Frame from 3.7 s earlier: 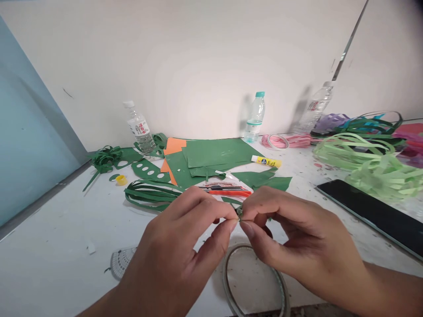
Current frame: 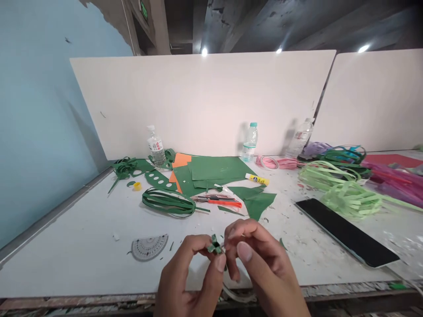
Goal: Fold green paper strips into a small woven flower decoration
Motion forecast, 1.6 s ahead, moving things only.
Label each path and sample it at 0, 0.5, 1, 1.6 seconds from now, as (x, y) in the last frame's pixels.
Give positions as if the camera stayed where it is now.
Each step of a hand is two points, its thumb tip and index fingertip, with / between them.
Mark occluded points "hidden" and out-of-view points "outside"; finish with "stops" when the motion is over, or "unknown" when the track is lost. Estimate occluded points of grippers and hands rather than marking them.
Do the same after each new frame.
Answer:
green paper tube with split end: (216, 246) (219, 258) (215, 260) (220, 258)
left hand: (217, 251)/(217, 247) (207, 263)/(214, 262) (208, 265)/(211, 261) (213, 271)/(216, 271)
right hand: (240, 239)/(233, 239) (222, 249)/(219, 258) (223, 252)/(217, 258) (223, 253)/(223, 263)

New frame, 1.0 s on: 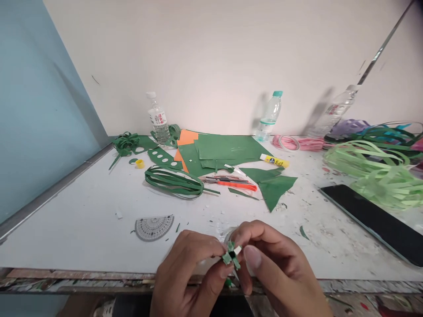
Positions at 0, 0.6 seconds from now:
left hand: (222, 259)/(227, 257) (228, 266)/(232, 267)
right hand: (244, 247)/(233, 252) (245, 249)/(242, 258)

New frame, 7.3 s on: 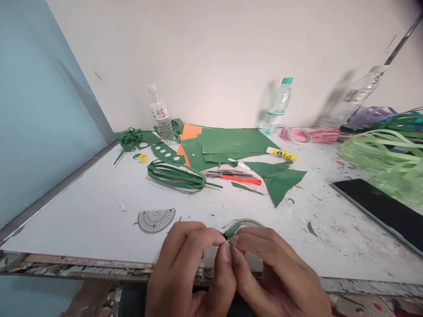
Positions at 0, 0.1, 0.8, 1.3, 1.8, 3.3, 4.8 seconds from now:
green paper tube with split end: (231, 232) (232, 231) (230, 231) (226, 232) (228, 231) (229, 183) (230, 170)
looped green paper strip flower: (176, 176) (176, 176) (176, 176) (176, 176) (176, 176) (169, 174) (146, 176)
left hand: (213, 244)/(224, 246) (211, 244)/(223, 247) (214, 241)/(222, 243) (202, 234)/(206, 243) (197, 234)/(201, 223) (199, 194)/(203, 197) (181, 172)/(189, 171)
right hand: (237, 249)/(233, 252) (236, 248)/(234, 253) (234, 245)/(232, 252) (236, 245)/(233, 249) (235, 241)/(233, 246) (226, 180)/(232, 191) (228, 168)/(226, 169)

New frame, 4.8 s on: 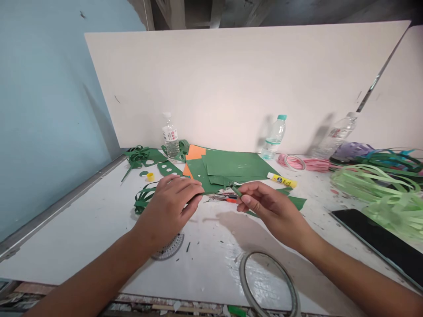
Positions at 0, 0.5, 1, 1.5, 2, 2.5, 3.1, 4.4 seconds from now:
green paper tube with split end: (243, 197) (240, 202) (239, 202) (235, 201) (227, 204) (226, 204) (226, 203) (229, 202)
looped green paper strip flower: (162, 197) (157, 202) (157, 205) (158, 205) (162, 204) (163, 201) (170, 203) (177, 200)
left hand: (198, 196)/(205, 196) (200, 199)/(206, 200) (201, 201)/(208, 202) (202, 203)/(209, 204) (204, 206)/(206, 205) (199, 202)/(202, 205) (205, 204)/(209, 202) (205, 201)/(208, 203)
right hand: (242, 195)/(238, 195) (238, 199)/(232, 200) (239, 199)/(231, 198) (238, 202)/(232, 199) (237, 204)/(235, 204) (236, 204)/(236, 204) (235, 205)/(235, 207) (238, 205)/(238, 204)

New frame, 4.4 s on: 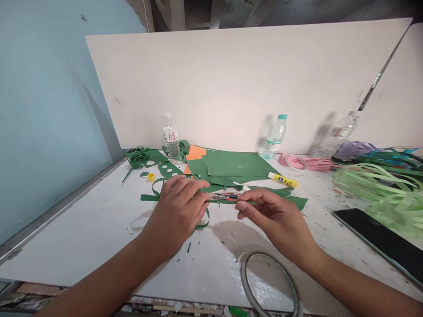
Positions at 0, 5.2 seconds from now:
looped green paper strip flower: (177, 201) (193, 195)
left hand: (205, 201)/(209, 203) (186, 240)/(190, 244)

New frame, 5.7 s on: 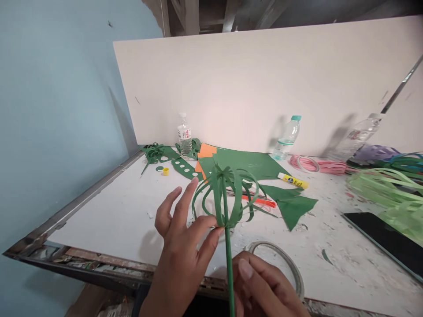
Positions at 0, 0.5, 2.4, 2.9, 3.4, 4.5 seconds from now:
green paper tube with split end: hidden (240, 265) hidden hidden (247, 268) (235, 258)
looped green paper strip flower: (226, 195) (234, 190) (230, 196) (222, 198) (225, 198) (202, 189)
left hand: (210, 225)/(216, 231) (210, 225)/(193, 198) (223, 230)/(220, 209) (218, 230)/(221, 230) (216, 226)/(225, 231) (228, 234)/(231, 231)

